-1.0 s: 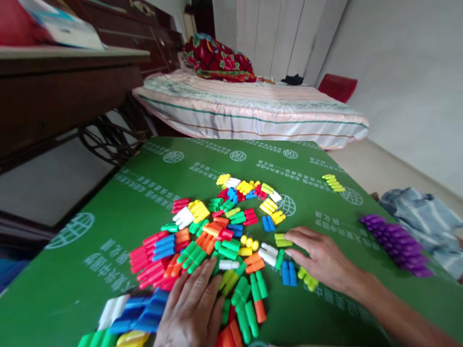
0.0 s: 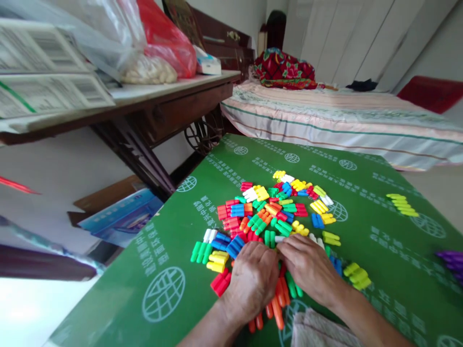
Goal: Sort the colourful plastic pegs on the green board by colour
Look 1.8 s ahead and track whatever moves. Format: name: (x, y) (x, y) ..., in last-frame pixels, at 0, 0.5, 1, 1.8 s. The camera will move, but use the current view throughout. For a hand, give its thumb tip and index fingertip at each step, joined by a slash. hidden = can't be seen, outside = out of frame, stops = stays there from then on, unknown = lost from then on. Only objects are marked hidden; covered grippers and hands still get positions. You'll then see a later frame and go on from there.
left hand: (271, 261)/(275, 269) (294, 294)/(296, 294) (321, 335)/(300, 335) (291, 277)/(293, 271)
right hand: (285, 253)/(278, 261) (283, 256)/(279, 260) (286, 253)/(280, 255) (295, 227)/(290, 228)

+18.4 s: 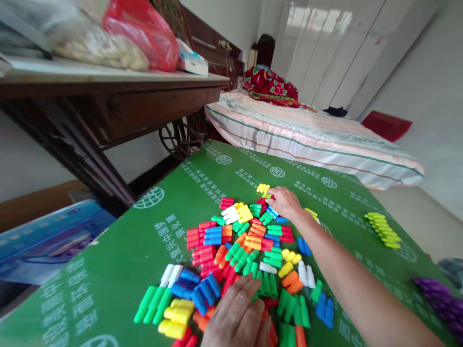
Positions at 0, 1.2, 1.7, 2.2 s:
small lime green peg block: (272, 197) (336, 294) (342, 291) (347, 294)
left hand: (261, 315)/(264, 306) outside outside unknown
right hand: (268, 200)/(268, 196) (339, 303)/(326, 288) (348, 302)/(334, 290) (358, 310)/(340, 298)

